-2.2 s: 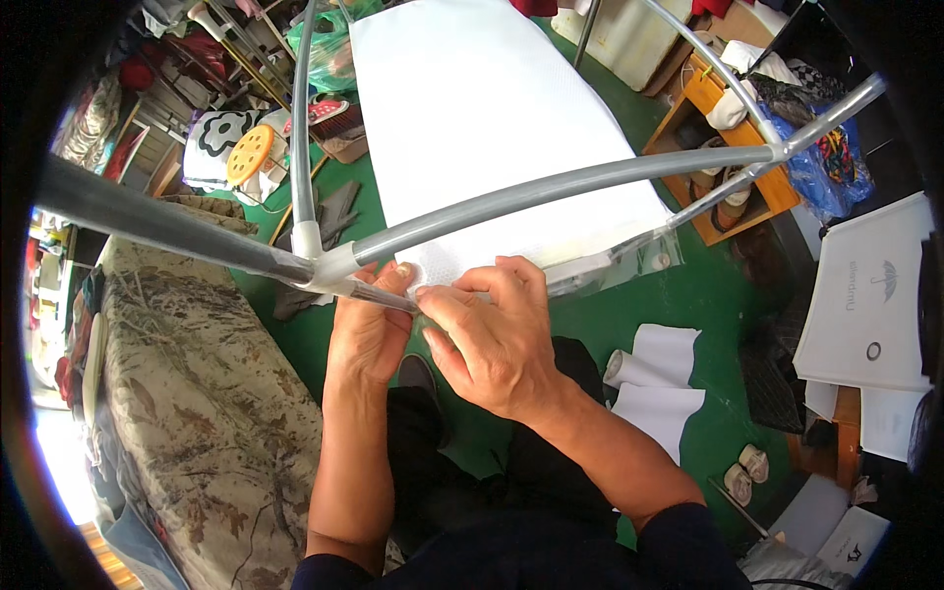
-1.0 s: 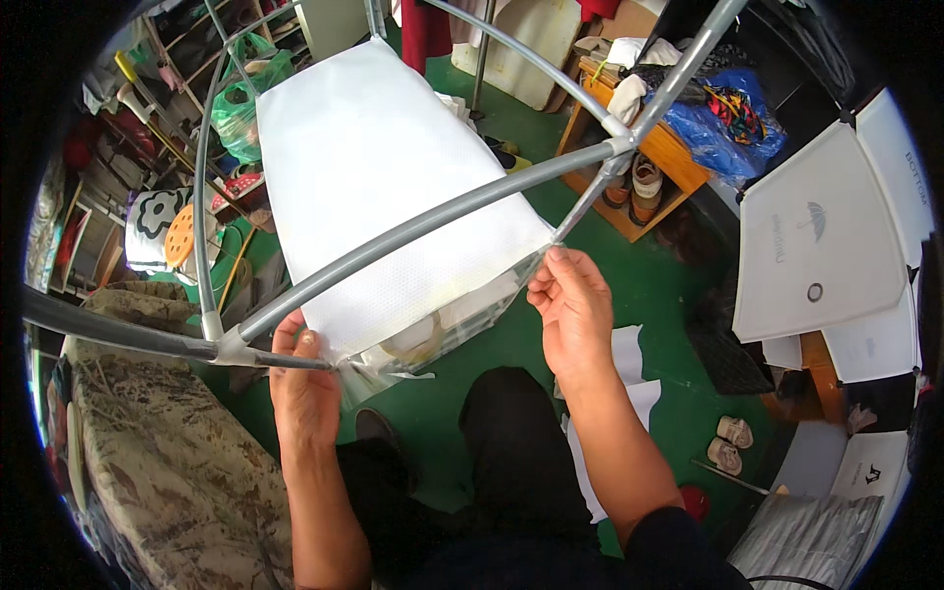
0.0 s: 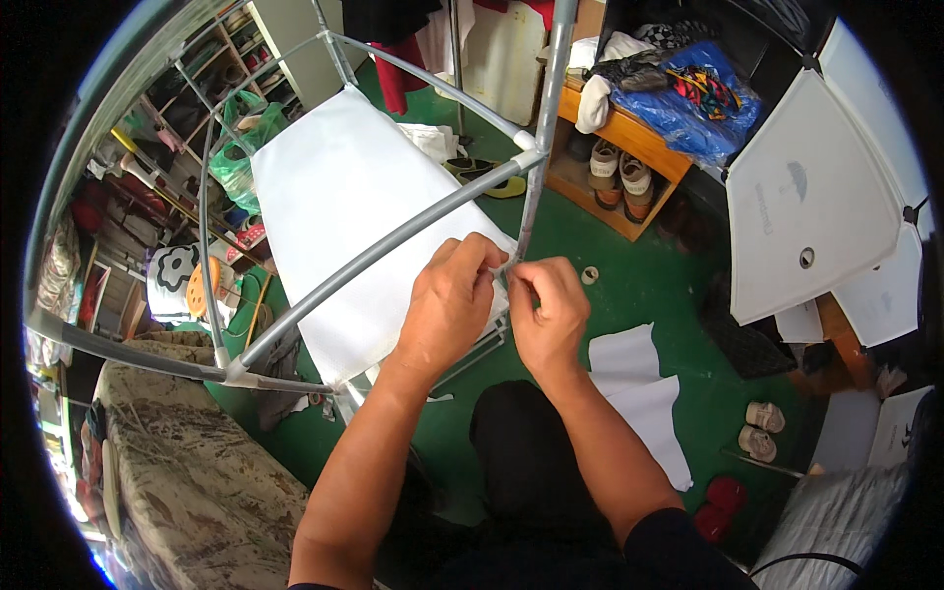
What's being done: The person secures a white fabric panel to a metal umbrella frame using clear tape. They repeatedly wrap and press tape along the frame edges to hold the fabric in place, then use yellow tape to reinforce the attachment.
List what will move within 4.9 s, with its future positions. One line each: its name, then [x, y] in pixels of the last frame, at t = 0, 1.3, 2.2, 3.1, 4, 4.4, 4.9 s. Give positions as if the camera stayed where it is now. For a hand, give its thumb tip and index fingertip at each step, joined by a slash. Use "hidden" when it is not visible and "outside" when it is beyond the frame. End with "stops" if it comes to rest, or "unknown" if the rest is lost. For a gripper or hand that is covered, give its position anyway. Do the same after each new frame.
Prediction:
clear tape strip: [499, 302] [511, 287] [500, 281] [500, 288] [496, 279] [503, 291] [504, 284]
small black-handled knife: hidden hidden hidden [566, 419] [550, 394] [578, 300] [542, 264]
left hand: [479, 274]/[490, 261] [480, 286]/[508, 261] [477, 284]/[500, 253] [484, 281]/[507, 256] [516, 289]/[499, 267] [509, 281]/[501, 265] [499, 277]/[492, 267]
right hand: [519, 276]/[521, 275] [517, 294]/[540, 262] [518, 282]/[519, 265] [567, 428]/[574, 429] [554, 408]/[561, 404] [578, 320]/[597, 317] [557, 289]/[556, 272]

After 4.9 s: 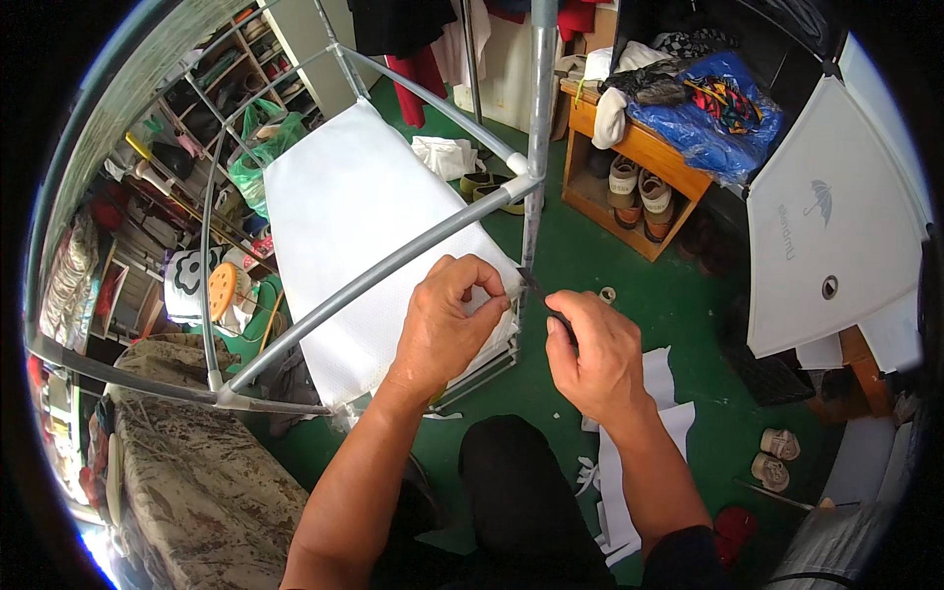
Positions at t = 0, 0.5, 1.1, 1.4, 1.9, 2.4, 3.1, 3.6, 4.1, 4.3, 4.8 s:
clear tape strip: [504, 313] [506, 322] [506, 320] [508, 321] [507, 323] [511, 326] [509, 316] [505, 313] [506, 314] [510, 315] [481, 337]
small black-handled knife: [543, 295] [527, 288] [523, 281] [526, 280] [527, 281] [535, 288] [550, 379] [553, 388] [557, 404] hidden hidden
left hand: [500, 305]/[492, 295] [506, 306]/[504, 296] [502, 305]/[505, 293] [506, 304]/[509, 293] [503, 306]/[510, 296] [501, 308]/[508, 306] [481, 301]/[496, 295] [477, 304]/[501, 288] [478, 304]/[510, 275] [486, 299]/[516, 262] [475, 268]/[507, 236]
right hand: [558, 321]/[556, 304] [550, 318]/[545, 300] [555, 305]/[547, 291] [558, 303]/[551, 288] [559, 303]/[552, 286] [564, 313]/[558, 297] [553, 386]/[557, 379] [528, 310]/[539, 301] [539, 302]/[537, 314] [525, 306]/[528, 302] [468, 334]/[465, 352]

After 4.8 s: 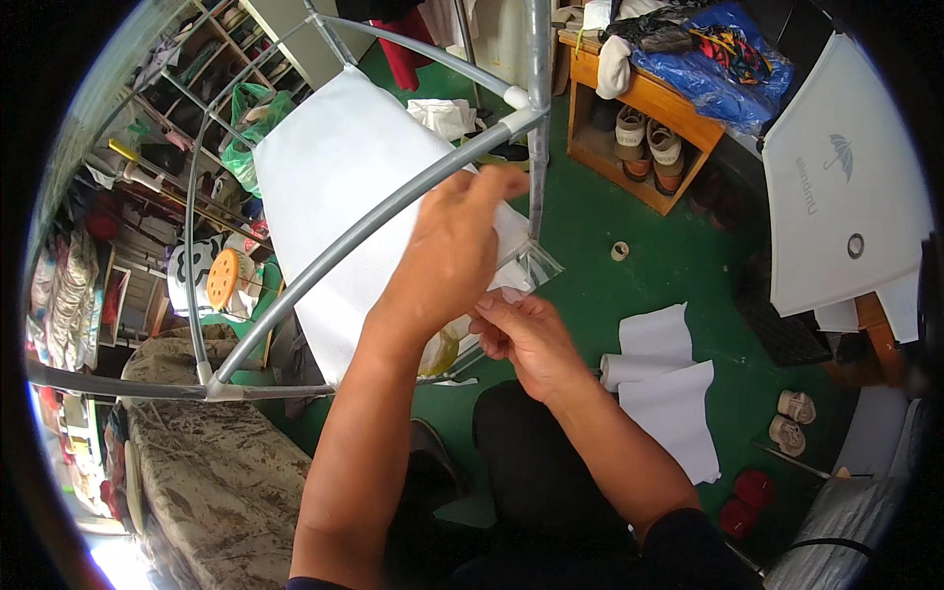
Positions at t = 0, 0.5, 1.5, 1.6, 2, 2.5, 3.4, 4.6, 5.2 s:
clear tape strip: [494, 298] [445, 323] [447, 324] [448, 323] [447, 329] [447, 329] [450, 327] stops
left hand: [483, 223]/[516, 186] [469, 407]/[450, 389] [405, 368]/[437, 357] [402, 370]/[437, 361] [378, 381]/[396, 378] [382, 378]/[394, 378] [386, 374]/[410, 372] [392, 376]/[411, 375] [386, 410]/[384, 399]
right hand: [480, 296]/[478, 315] [482, 285]/[480, 304] [513, 287]/[502, 305] [516, 286]/[500, 306] [518, 280]/[496, 301] [523, 275]/[520, 283] [531, 269]/[526, 279] [429, 373]/[423, 359] [406, 374]/[405, 373]

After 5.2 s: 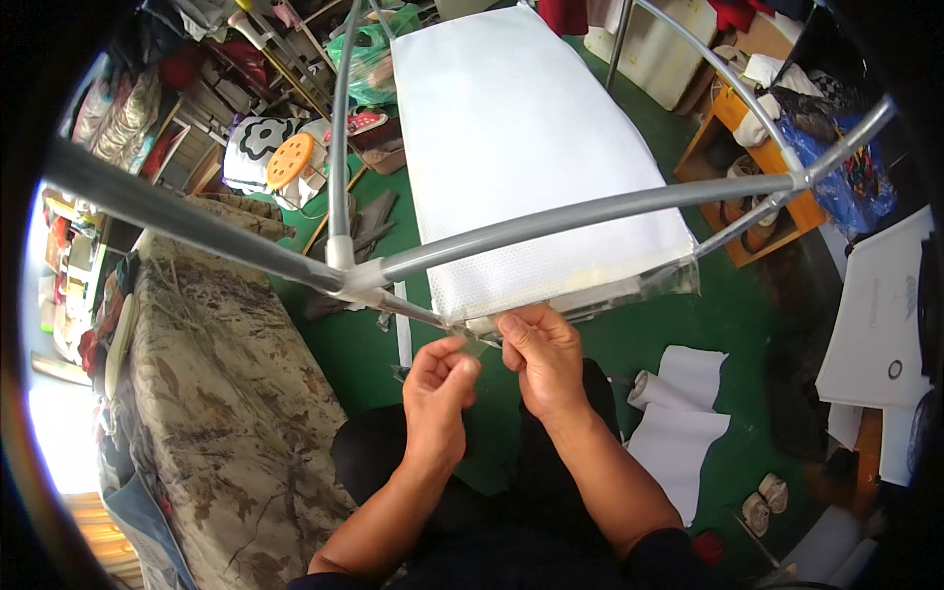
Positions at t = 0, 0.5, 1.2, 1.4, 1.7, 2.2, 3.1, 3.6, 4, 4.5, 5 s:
left hand: [472, 351]/[464, 337] [462, 321]/[438, 303] [458, 328]/[449, 300] [458, 320]/[445, 300] [463, 322]/[429, 291] [455, 312]/[422, 294] [462, 296]/[429, 293] [473, 290]/[436, 281] [474, 293]/[455, 271] [464, 291]/[446, 274] [479, 318]/[445, 280]
right hand: [508, 319]/[505, 318] [501, 324]/[500, 328] [496, 316]/[490, 322] [494, 313]/[488, 319] [494, 310]/[488, 312] [491, 303]/[487, 306] [493, 289]/[486, 297] [498, 285]/[491, 295] [504, 285]/[498, 287] [494, 285]/[494, 283] [638, 296]/[649, 312]

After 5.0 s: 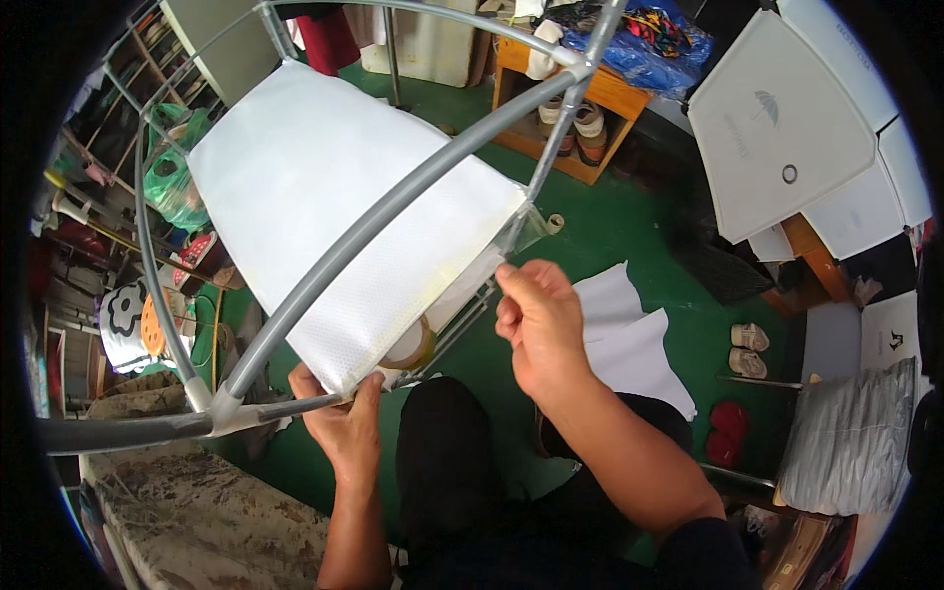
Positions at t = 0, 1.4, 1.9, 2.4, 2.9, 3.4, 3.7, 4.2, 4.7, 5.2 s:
clear tape strip: [445, 286] [538, 208] [534, 208] [535, 229] [513, 225] [436, 279] stops
small scrap of clear tape: hidden hidden hidden hidden hidden [514, 246] [517, 256] [510, 259] [520, 270] [528, 271]
left hand: [378, 376]/[330, 359] [517, 207]/[506, 205] [515, 215]/[506, 203] [517, 215]/[508, 202] [485, 196]/[495, 186] [506, 295]/[499, 268] [514, 268]/[514, 251] [503, 262]/[513, 270] [516, 281]/[513, 285] [522, 286]/[517, 281]
right hand: [502, 270]/[522, 278] [540, 200]/[540, 199] [548, 207]/[547, 211] [531, 226]/[521, 228] [526, 226]/[515, 227] [534, 244]/[519, 243] [534, 258]/[521, 255] [525, 270]/[512, 256] [539, 266]/[534, 258] [540, 261]/[536, 264]

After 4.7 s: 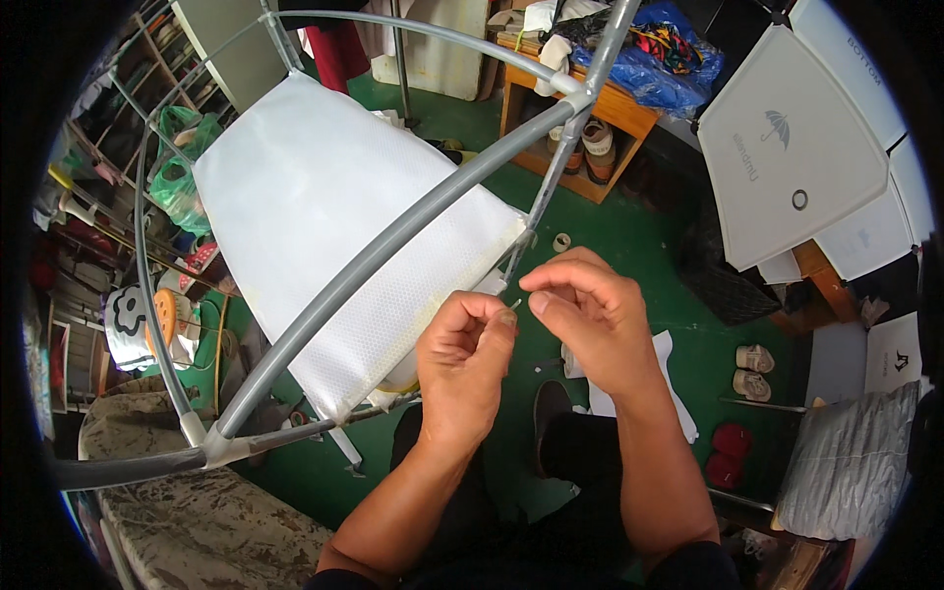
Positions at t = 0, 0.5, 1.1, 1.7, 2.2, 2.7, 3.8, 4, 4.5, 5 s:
clear tape strip: [428, 313] [428, 313] [428, 313] [428, 313] hidden hidden [503, 261] [501, 260] [510, 264] [514, 265]
small scrap of clear tape: [515, 304] [523, 304] [501, 257] [519, 244] [531, 241] [521, 236] hidden hidden hidden hidden
left hand: [510, 315]/[507, 319] [516, 319]/[511, 314] [476, 266]/[491, 248] [490, 271]/[511, 247] [505, 290]/[516, 276] [492, 292]/[500, 296] [468, 286]/[473, 244] [464, 286]/[474, 247] [472, 289]/[477, 247] [466, 289]/[481, 253]
right hand: [533, 300]/[529, 291] [535, 295]/[531, 297] [540, 248]/[529, 238] [526, 256]/[520, 236] [544, 259]/[549, 239] [521, 238]/[524, 244] [473, 258]/[469, 259] [479, 260]/[473, 262] [523, 256]/[513, 252] [516, 251]/[504, 239]

